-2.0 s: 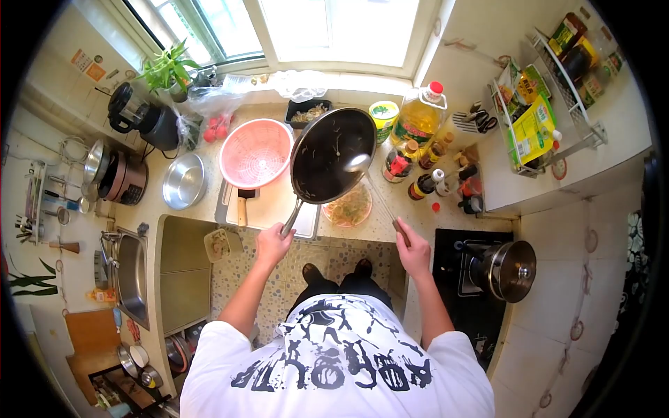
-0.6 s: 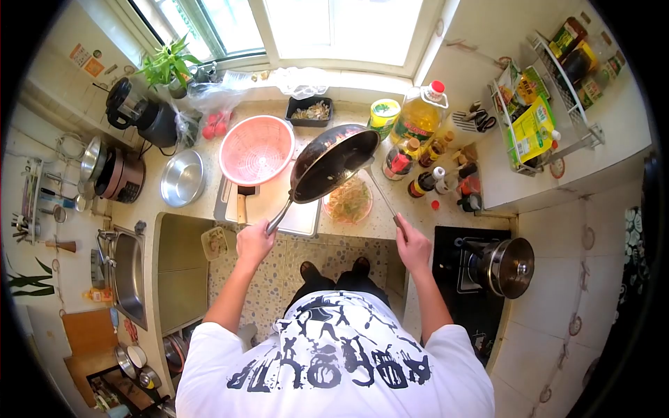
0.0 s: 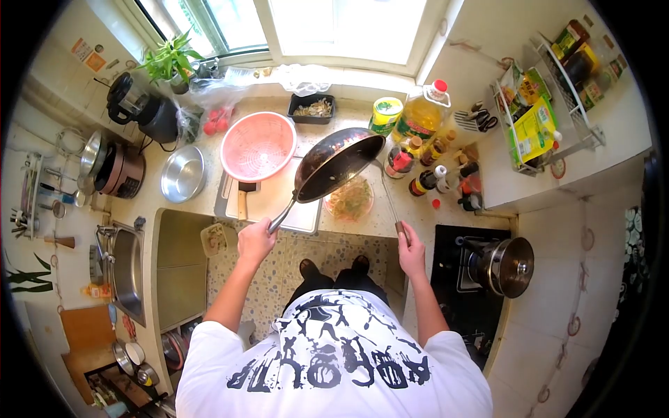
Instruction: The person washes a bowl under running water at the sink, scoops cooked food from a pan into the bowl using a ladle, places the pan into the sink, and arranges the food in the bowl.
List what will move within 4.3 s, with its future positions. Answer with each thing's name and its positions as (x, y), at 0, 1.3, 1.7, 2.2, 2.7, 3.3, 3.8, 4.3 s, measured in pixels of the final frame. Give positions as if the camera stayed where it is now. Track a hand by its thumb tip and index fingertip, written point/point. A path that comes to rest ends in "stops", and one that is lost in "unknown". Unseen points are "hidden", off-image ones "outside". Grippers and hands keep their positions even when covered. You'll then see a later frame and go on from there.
black frying pan: (339, 165) (347, 166) (337, 155) (335, 150) (335, 143) (339, 147) (352, 159) (353, 159)
metal ladle with wooden handle: (376, 167) (356, 189) (347, 169) (315, 170) (339, 182) (350, 181) (349, 178) (358, 182)
left hand: (277, 228)/(269, 230) (283, 226)/(274, 227) (288, 226)/(278, 228) (298, 231)/(288, 235) (300, 225)/(290, 228) (297, 221)/(289, 225) stops
right hand: (401, 235)/(403, 223) (397, 245)/(396, 231) (395, 243)/(391, 233) (381, 233)/(377, 218) (412, 224)/(406, 210) (418, 220)/(412, 205) (405, 229)/(402, 214) (407, 239)/(406, 225)

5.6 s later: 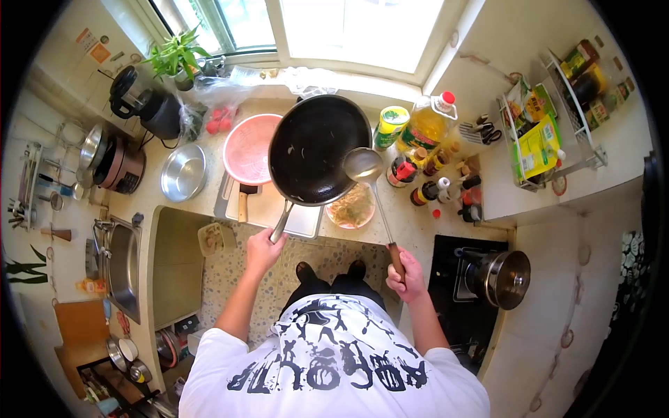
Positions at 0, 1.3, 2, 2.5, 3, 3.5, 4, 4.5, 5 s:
black frying pan: (320, 150) (165, 237) (130, 274) (111, 269) (116, 253) (115, 253) (117, 253) stops
metal ladle with wooden handle: (363, 165) (173, 200) (129, 232) (106, 235) (108, 222) (108, 222) (108, 220) stops
left hand: (286, 235)/(277, 238) (204, 298)/(204, 306) (164, 300)/(168, 306) (128, 290)/(130, 296) (130, 269)/(131, 273) (128, 268)/(129, 273) (130, 267)/(131, 272) stops
right hand: (402, 253)/(392, 248) (236, 246)/(232, 239) (172, 236)/(169, 233) (132, 252)/(131, 249) (126, 249)/(127, 245) stops

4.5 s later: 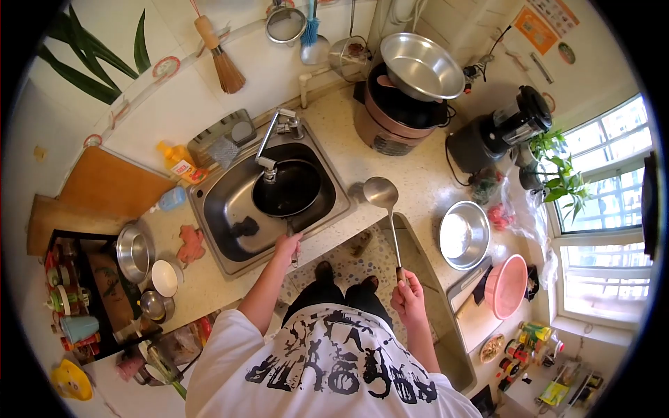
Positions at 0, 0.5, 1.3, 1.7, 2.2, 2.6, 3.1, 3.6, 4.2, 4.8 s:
black frying pan: (286, 188) (288, 189) (302, 195) stops
metal ladle with wooden handle: (380, 192) (384, 194) (463, 258) (498, 337) (494, 379) (501, 371) (503, 366) (503, 362) (510, 359) (510, 359)
left hand: (302, 232)/(298, 240) (301, 232)/(299, 242) (304, 252)/(307, 257) (393, 297)/(390, 297) (465, 349)/(460, 346) (486, 343)/(479, 340) (492, 340)/(485, 340) (488, 340)/(481, 339) (491, 344)/(486, 339) (493, 342)/(488, 339)
right hand: (401, 282)/(401, 273) (402, 284)/(401, 276) (439, 338)/(442, 329) (455, 389)/(459, 382) (453, 414)/(457, 409) (476, 407)/(480, 405) (484, 401)/(486, 398) (484, 397)/(486, 393) (485, 391)/(492, 388) (487, 393)/(493, 389)

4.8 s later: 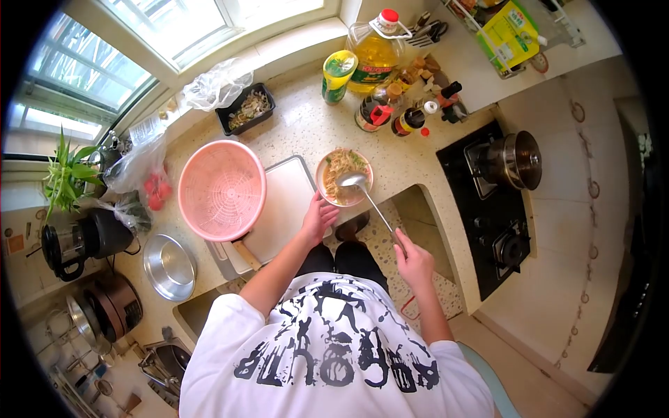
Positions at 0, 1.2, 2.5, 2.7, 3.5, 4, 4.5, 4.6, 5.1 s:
metal ladle with wooden handle: (351, 180) (345, 144) (347, 169) (364, 155) (348, 177) (358, 190) (355, 156) (347, 155) (342, 151)
right hand: (398, 246)/(400, 230) (390, 209)/(390, 199) (398, 234)/(400, 218) (404, 225)/(405, 213) (398, 245)/(399, 229) (408, 250)/(408, 234) (401, 228)/(403, 212) (394, 224)/(395, 207) (392, 218)/(391, 200)

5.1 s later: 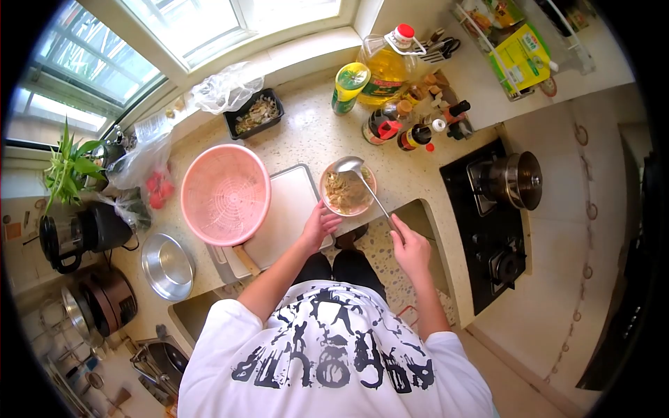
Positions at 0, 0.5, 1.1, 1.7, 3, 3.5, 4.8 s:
metal ladle with wooden handle: (349, 165) (350, 172) (363, 173) (369, 172) (386, 164) (393, 164) (379, 166)
small pink-rimmed bowl of food: (348, 188) (350, 188) (358, 187) (364, 186) (371, 181) stops
left hand: (321, 201)/(332, 207) (328, 204)/(334, 204) (341, 209)/(335, 197) (343, 200)/(349, 200) (356, 202)/(348, 194) (348, 195)/(353, 198) (352, 192)/(355, 192)
right hand: (394, 234)/(395, 216) (389, 236)/(390, 221) (391, 244)/(394, 229) (394, 243)/(398, 229) (411, 234)/(415, 220) (416, 236)/(420, 223) (418, 231)/(420, 214)

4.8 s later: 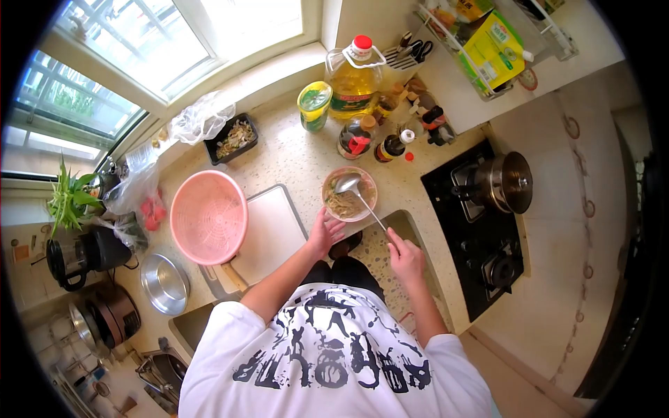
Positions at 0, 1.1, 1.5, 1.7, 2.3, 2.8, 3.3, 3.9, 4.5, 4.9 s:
metal ladle with wooden handle: (347, 184) (347, 191) (356, 191) (357, 186) (344, 180) (327, 175) (322, 177) (317, 180) (329, 180) (335, 179)
small pink-rimmed bowl of food: (349, 194) (351, 189) (351, 189) (351, 188) (332, 193) (332, 193) (330, 191) stops
left hand: (325, 210)/(331, 209) (312, 207)/(310, 200) (344, 220)/(334, 213) (346, 214)/(334, 207) (303, 203)/(296, 194) (324, 217)/(311, 206) (319, 211)/(307, 200) (306, 203)/(296, 195) (313, 213)/(304, 201) (315, 214)/(304, 203)
right hand: (391, 246)/(391, 230) (403, 247)/(400, 232) (409, 251)/(408, 236) (408, 251)/(408, 236) (396, 246)/(396, 230) (367, 238)/(369, 224) (368, 240)/(368, 225) (367, 239)/(366, 224) (371, 247)/(374, 231) (369, 246)/(373, 231)

